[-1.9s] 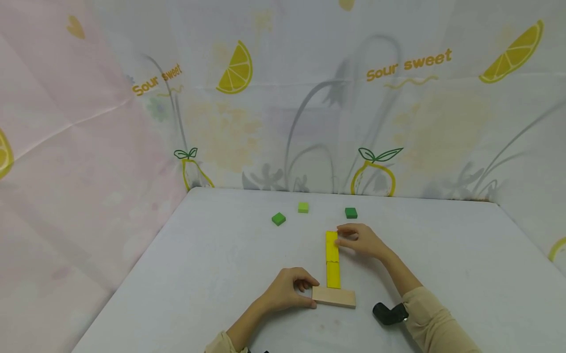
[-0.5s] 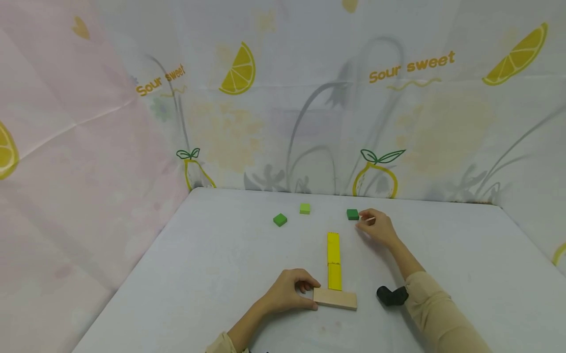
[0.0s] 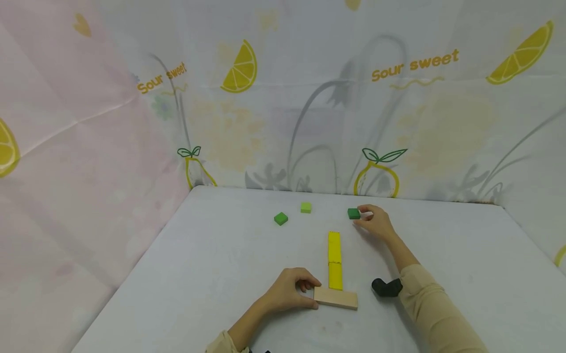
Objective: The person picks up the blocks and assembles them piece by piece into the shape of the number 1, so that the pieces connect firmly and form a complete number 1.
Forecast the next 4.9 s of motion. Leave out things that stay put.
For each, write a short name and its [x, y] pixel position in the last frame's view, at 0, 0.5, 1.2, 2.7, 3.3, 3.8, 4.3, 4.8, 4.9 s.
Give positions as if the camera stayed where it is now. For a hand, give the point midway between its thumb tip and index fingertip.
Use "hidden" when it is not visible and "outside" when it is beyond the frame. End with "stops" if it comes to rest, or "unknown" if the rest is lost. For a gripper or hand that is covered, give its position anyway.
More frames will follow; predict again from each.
dark green block: [354, 213] [354, 213] [352, 215] [340, 221] [338, 226] stops
right hand: [353, 216] [350, 214] [348, 215] [337, 222] [336, 227] stops

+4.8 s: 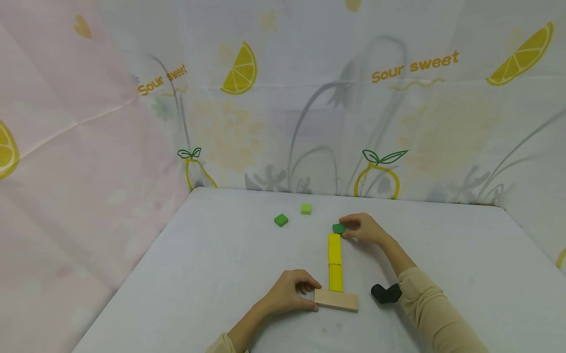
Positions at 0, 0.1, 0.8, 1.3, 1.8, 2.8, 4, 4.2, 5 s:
left hand: [316, 300] [316, 300] [316, 300] [316, 300] [317, 298] [290, 246] [276, 228] [277, 225] [271, 220]

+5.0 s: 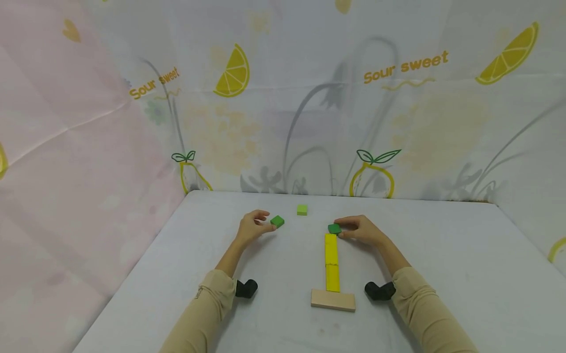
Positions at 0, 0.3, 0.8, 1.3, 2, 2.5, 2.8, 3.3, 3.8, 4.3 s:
medium green block: [278, 222] [278, 222] [277, 222] [277, 221] [278, 222] [283, 223] [288, 223] [293, 224] [303, 226] [310, 227]
left hand: [267, 221] [269, 222] [270, 225] [271, 223] [271, 225] [276, 225] [280, 226] [287, 227] [296, 229] [303, 230]

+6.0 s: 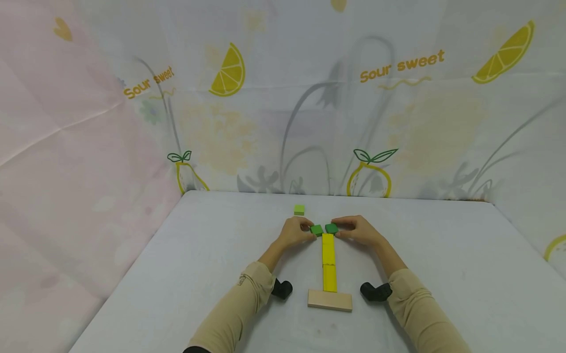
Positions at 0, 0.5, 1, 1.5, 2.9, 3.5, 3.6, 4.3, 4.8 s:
left hand: [311, 232] [311, 233] [313, 232] [313, 232] [313, 232] [311, 231] [310, 230] [291, 219] [290, 215]

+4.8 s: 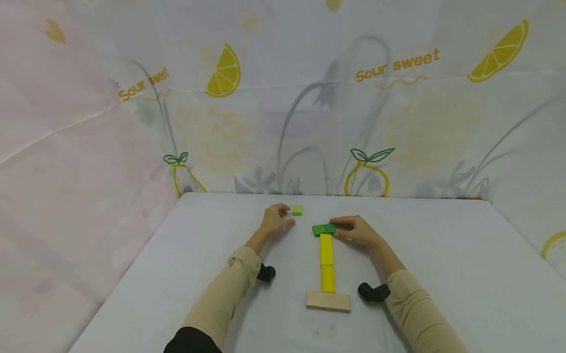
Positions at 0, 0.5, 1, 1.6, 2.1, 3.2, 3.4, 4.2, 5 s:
light green block: [297, 210] [297, 210] [297, 210] [298, 211] [298, 214] [301, 226] [302, 227] [303, 231] [307, 230]
left hand: [288, 215] [291, 210] [292, 210] [295, 209] [292, 216] [296, 228] [297, 229] stops

